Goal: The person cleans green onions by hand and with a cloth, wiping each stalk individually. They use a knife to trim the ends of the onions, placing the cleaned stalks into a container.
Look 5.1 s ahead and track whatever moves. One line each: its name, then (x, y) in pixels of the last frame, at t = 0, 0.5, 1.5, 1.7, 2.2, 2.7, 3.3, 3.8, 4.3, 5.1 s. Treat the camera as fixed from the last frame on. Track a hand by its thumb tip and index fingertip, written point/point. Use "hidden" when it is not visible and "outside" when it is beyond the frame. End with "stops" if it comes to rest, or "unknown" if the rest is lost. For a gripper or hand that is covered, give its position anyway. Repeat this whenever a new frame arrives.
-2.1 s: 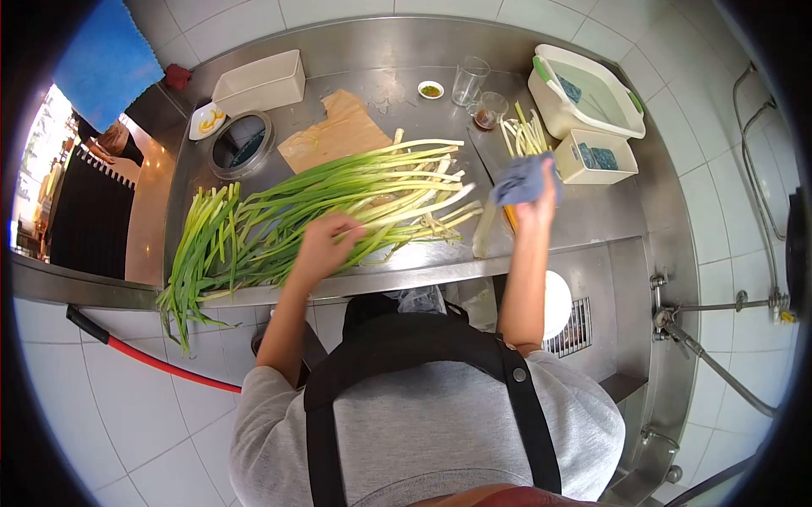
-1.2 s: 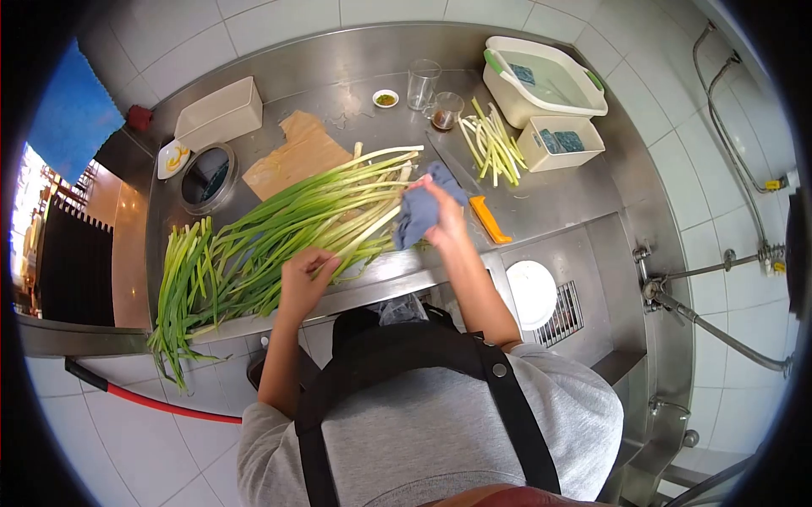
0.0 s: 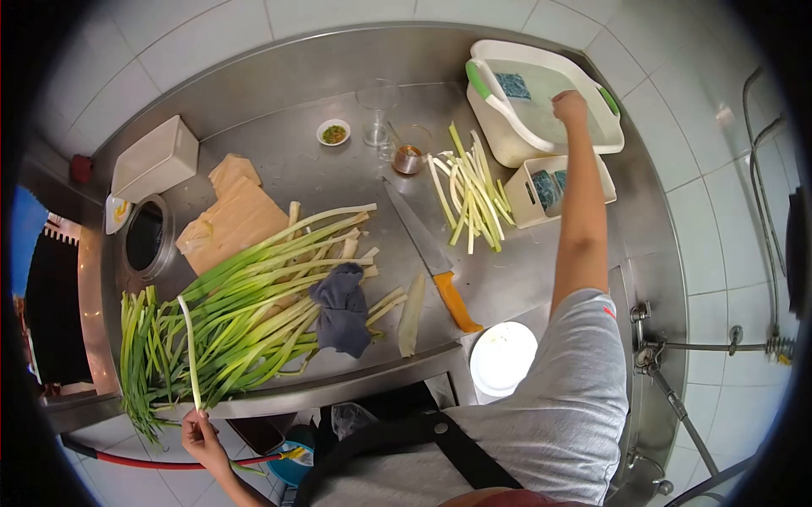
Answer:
blue-grey cloth: (341, 308) (341, 308) (341, 308) (341, 308) (341, 308) (341, 308) (341, 308) (351, 309) (303, 334) (298, 349)
green onion with curved white end: (197, 397) (170, 396) (199, 343) (211, 319) (247, 282) (255, 307) (265, 334) (234, 356) (282, 347) (286, 362)
left hand: (198, 411)/(202, 414) (174, 409)/(174, 405) (200, 357)/(203, 350) (209, 333)/(211, 325) (245, 302)/(244, 288) (256, 323)/(253, 311) (262, 345)/(259, 338) (234, 365)/(232, 358) (274, 362)/(270, 353) (221, 365)/(228, 352)
right hand: (554, 103)/(558, 101) (292, 175)/(292, 178) (523, 338)/(527, 330) (566, 416)/(566, 416) (529, 476)/(522, 475) (551, 471)/(546, 471) (510, 352)/(518, 344) (340, 321)/(343, 292) (283, 346)/(283, 319) (266, 361)/(267, 342)

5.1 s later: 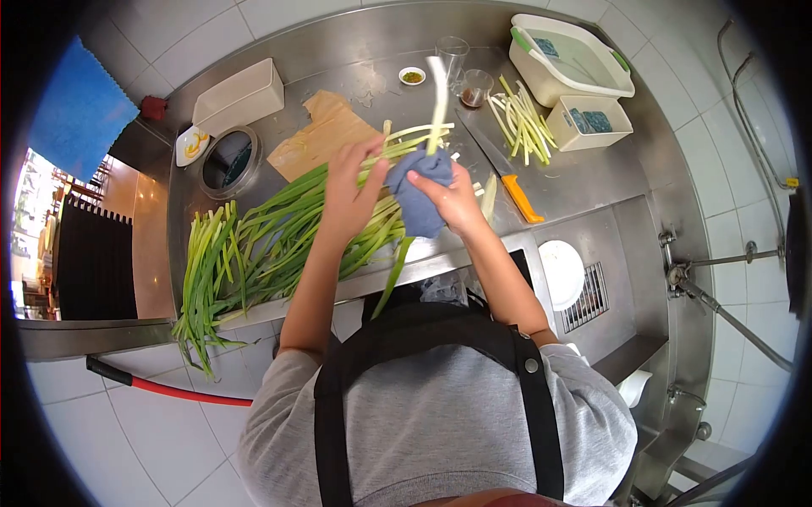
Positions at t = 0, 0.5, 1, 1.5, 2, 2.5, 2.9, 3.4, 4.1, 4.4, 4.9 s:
blue-grey cloth: (420, 190) (385, 227) (407, 197) stops
orange-handled knife: (501, 167) (501, 167) (502, 171) (539, 181) (518, 225) (505, 249) (503, 240) (566, 233) (551, 233) (522, 181) (523, 180)
green onion with curved white end: (425, 177) (228, 205) (341, 165) (369, 199) (454, 215) (472, 246) (469, 244) (500, 229) (406, 132) (218, 194) hidden
left hand: (384, 160)/(387, 157) (82, 240)/(108, 229) (347, 163)/(351, 150) (368, 193)/(365, 185) (458, 222)/(466, 203) (481, 251)/(487, 242) (482, 253)/(486, 247) (514, 234)/(513, 221) (453, 122)/(407, 127) (239, 175)/(217, 194) (260, 191)/(250, 180)
right hand: (409, 176)/(410, 164) (386, 233)/(382, 212) (508, 195)/(525, 188) (530, 221)/(530, 230) (526, 265)/(515, 273) (512, 283)/(512, 290) (504, 271)/(510, 282) (554, 275)/(543, 283) (548, 268)/(540, 274) (534, 213)/(546, 209) (435, 191)/(449, 169)

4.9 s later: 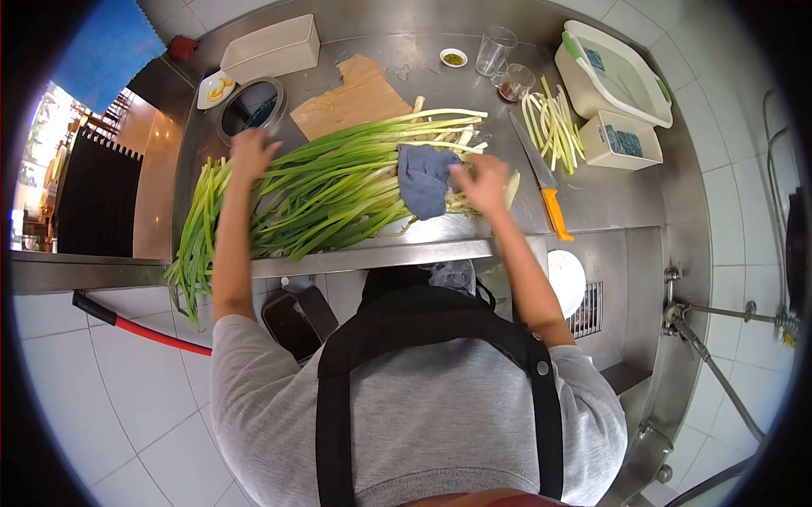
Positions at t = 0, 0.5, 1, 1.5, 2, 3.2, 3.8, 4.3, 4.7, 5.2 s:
blue-grey cloth: (426, 179) (478, 168) (467, 150) (543, 154) (575, 169) (537, 182) (470, 214) (502, 200) (543, 205) (456, 208)
long slender green onion: hidden (375, 125) (460, 139) (437, 154) (429, 189) (442, 166) (472, 183) (425, 188) (372, 158) (431, 180)
left hand: (278, 145)/(269, 132) (397, 117)/(397, 111) (461, 156)/(463, 137) (437, 157)/(432, 156) (438, 175)/(433, 196) (442, 171)/(432, 176) (460, 178)/(457, 190) (423, 177)/(423, 202) (375, 164)/(368, 175) (437, 188)/(432, 176)
right hand: (458, 177)/(476, 158) (506, 159)/(490, 145) (480, 135)/(469, 127) (552, 149)/(541, 133) (591, 152)/(573, 142) (580, 185)/(557, 159) (482, 176)/(476, 166) (519, 166)/(508, 173) (545, 170)/(545, 179) (463, 156)/(451, 163)

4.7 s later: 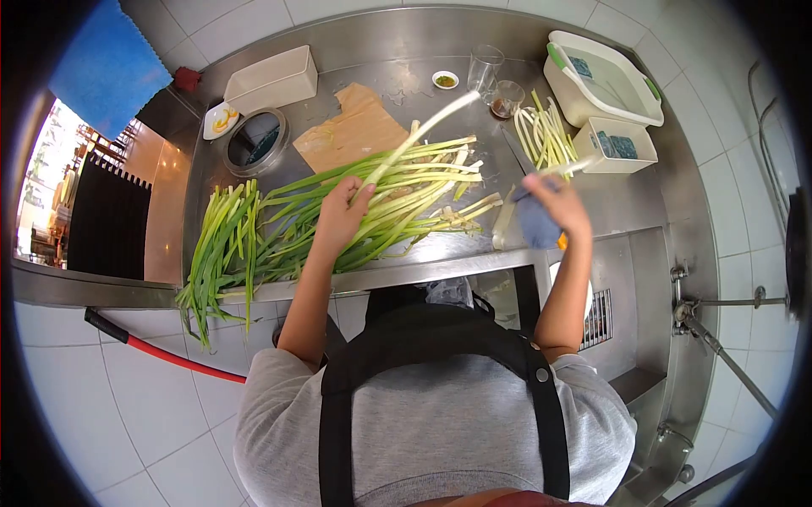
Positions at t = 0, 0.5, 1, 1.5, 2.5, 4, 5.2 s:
blue-grey cloth: (537, 215) (451, 225) (561, 199) (527, 245) (555, 246) (541, 153) (469, 218)
long slender green onion: (369, 181) (426, 199) (344, 176) (354, 159) (330, 155) stops
thick leafy green onion: hidden hidden hidden hidden hidden (372, 167) (442, 204)
left hand: (372, 187)/(366, 198) (431, 206)/(425, 194) (356, 176)/(346, 170) (364, 162)/(361, 162) (353, 147)/(347, 141) (377, 181)/(371, 179) (439, 200)/(441, 196)
right hand: (535, 181)/(537, 189) (454, 173)/(444, 182) (590, 173)/(576, 177) (514, 214)/(515, 220) (587, 225)/(569, 218) (556, 155)/(535, 137) (463, 195)/(461, 194)

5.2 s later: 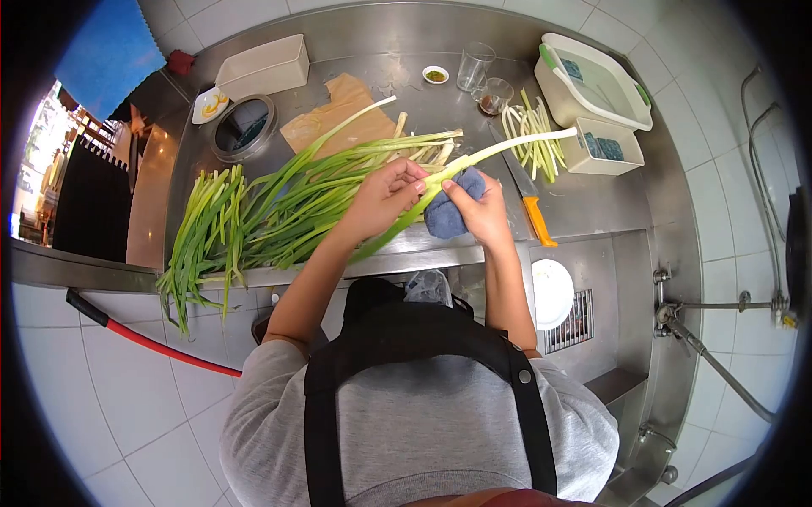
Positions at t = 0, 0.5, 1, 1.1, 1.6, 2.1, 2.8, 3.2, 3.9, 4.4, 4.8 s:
blue-grey cloth: (452, 205) (508, 196) (466, 174) (500, 167) (456, 181) (509, 198) (465, 188) (449, 203) (451, 193) (549, 168) (596, 180)
thick leafy green onion: (425, 190) (274, 147) (388, 181) (363, 173) (398, 177) (374, 165) (410, 184) (405, 182) (393, 167) (369, 169) (375, 182)
left hand: (423, 186)/(425, 182) (270, 153)/(272, 156) (383, 176)/(383, 188) (367, 174)/(365, 186) (400, 177)/(399, 183) (374, 165)/(375, 173) (413, 187)/(408, 186) (414, 183)/(409, 172) (401, 178)/(406, 162) (371, 176)/(374, 162) (369, 186)/(371, 179)
right hand: (447, 182)/(445, 182) (506, 178)/(503, 173) (481, 155)/(478, 152) (494, 155)/(494, 150) (453, 167)/(459, 161) (496, 185)/(505, 181) (471, 162)/(472, 159) (448, 165)/(447, 172) (438, 180)/(446, 150) (572, 152)/(563, 152) (635, 180)/(622, 163)

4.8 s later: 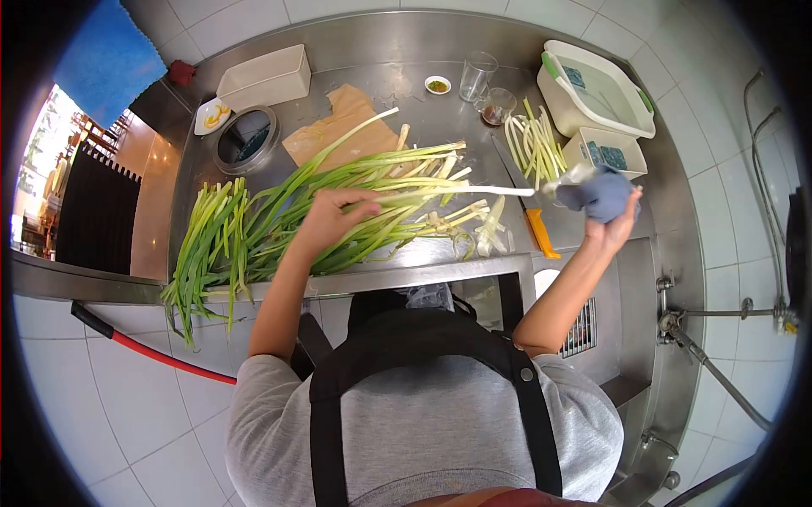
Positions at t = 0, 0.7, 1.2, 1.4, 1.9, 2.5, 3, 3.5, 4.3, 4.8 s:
blue-grey cloth: (599, 194) (479, 189) (559, 190) (599, 216) (582, 255) (558, 232) (550, 201) (433, 235) (491, 250) (540, 234)
thick leafy green onion: (378, 199) (394, 171) (376, 208) (311, 158) (300, 164) (324, 158) (324, 158) (324, 158) hidden hidden
green onion with pale stalk: hidden hidden hidden hidden hidden hidden (363, 188) (400, 192) (470, 248) (513, 230)
left hand: (372, 205)/(374, 197) (397, 176)/(399, 185) (368, 210)/(366, 217) (321, 155)/(317, 158) (303, 141)/(305, 127) (166, 175)/(161, 163) (372, 195)/(373, 184) (400, 202)/(396, 194) (372, 142)/(371, 138) (369, 127)/(370, 121)
right hand: (638, 194)/(625, 176) (519, 173)/(479, 166) (600, 185)/(582, 173) (632, 214)/(617, 199) (618, 248)/(604, 237) (590, 218)/(576, 211) (606, 211)/(559, 171) (438, 205)/(431, 204) (486, 225)/(481, 225) (551, 207)/(541, 205)

